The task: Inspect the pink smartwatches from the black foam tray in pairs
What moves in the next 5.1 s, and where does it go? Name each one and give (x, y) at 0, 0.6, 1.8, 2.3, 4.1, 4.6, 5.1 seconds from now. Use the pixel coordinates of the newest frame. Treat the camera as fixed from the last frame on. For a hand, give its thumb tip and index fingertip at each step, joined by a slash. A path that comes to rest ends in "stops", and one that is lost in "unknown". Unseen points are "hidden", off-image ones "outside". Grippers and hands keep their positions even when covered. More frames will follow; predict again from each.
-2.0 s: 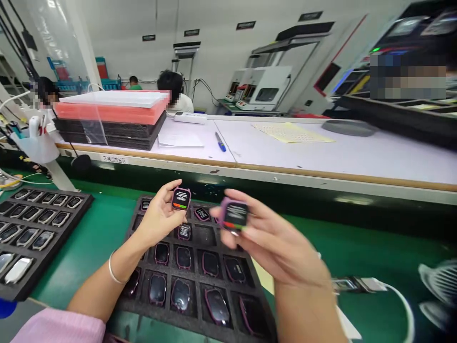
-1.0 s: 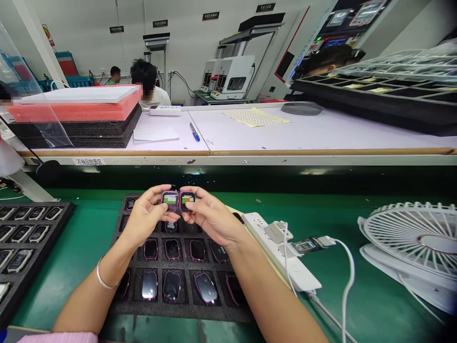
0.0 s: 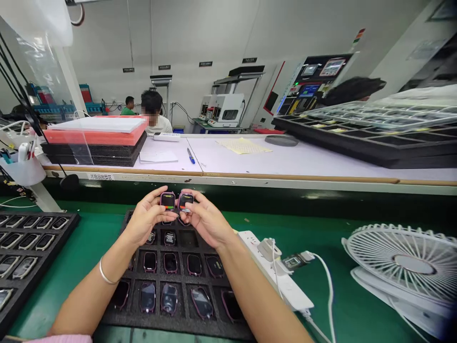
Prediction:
pink smartwatch: (168, 200) (163, 130) (163, 166) (159, 212) hidden (158, 233) (164, 241)
pink smartwatch: (186, 201) (185, 128) (183, 167) (175, 214) hidden hidden (201, 239)
left hand: (169, 206)/(166, 187) (169, 145)/(163, 107) (175, 176)/(164, 149) (167, 218)/(161, 200) unknown
right hand: (184, 201)/(182, 191) (189, 122)/(184, 113) (180, 180)/(180, 154) (173, 219)/(170, 204) unknown

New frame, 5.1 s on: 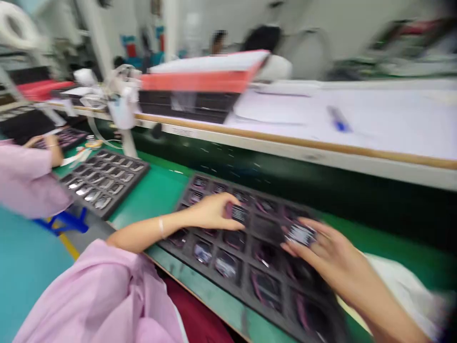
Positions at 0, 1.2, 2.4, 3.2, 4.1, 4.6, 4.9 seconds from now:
pink smartwatch: (239, 214) (272, 224) stops
pink smartwatch: (301, 234) (311, 242) stops
pink smartwatch: (192, 214) (192, 214) (225, 197) (220, 209) (219, 207) stops
left hand: (245, 234)/(241, 215) (193, 210)/(189, 207) (237, 200)/(223, 193) (231, 217)/(226, 205) (230, 216)/(225, 205) stops
right hand: (288, 234)/(293, 221) (315, 274)/(318, 283) (340, 300)/(307, 275) (345, 302)/(310, 272) (346, 305)/(316, 287) (356, 304)/(327, 292) (359, 303)/(328, 286)

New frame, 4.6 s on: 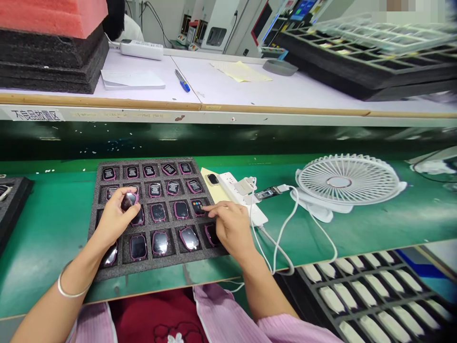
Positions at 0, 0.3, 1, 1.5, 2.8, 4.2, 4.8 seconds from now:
pink smartwatch: (129, 201) (128, 199) (128, 198) (128, 198) (123, 195) (125, 192) (127, 195)
pink smartwatch: (199, 206) (199, 206) (205, 198) (206, 195) hidden hidden hidden
pink smartwatch: (181, 210) (181, 210) (181, 210) (181, 210) (181, 210) (149, 195) (151, 195)
left hand: (141, 203)/(135, 191) (140, 202)/(135, 191) (141, 202)/(134, 190) (142, 200)/(134, 189) (134, 198)/(128, 186) (137, 193)/(129, 178) (138, 198)/(131, 182)
right hand: (221, 212)/(211, 216) (222, 210)/(209, 210) (205, 196)/(204, 196) (213, 198)/(202, 188) (173, 214)/(167, 207) (153, 200)/(140, 185) (157, 197)/(141, 185)

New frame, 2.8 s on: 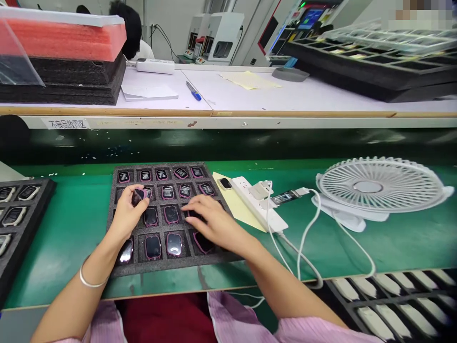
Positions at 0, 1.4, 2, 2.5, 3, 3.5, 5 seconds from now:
pink smartwatch: (191, 214) (163, 196) (165, 196) (164, 198) stops
right hand: (186, 216)/(180, 210) (168, 199)/(155, 187) (172, 198)/(155, 187) (171, 202)/(155, 189) (172, 201)/(157, 190) (173, 202)/(159, 190) (173, 204)/(159, 193)

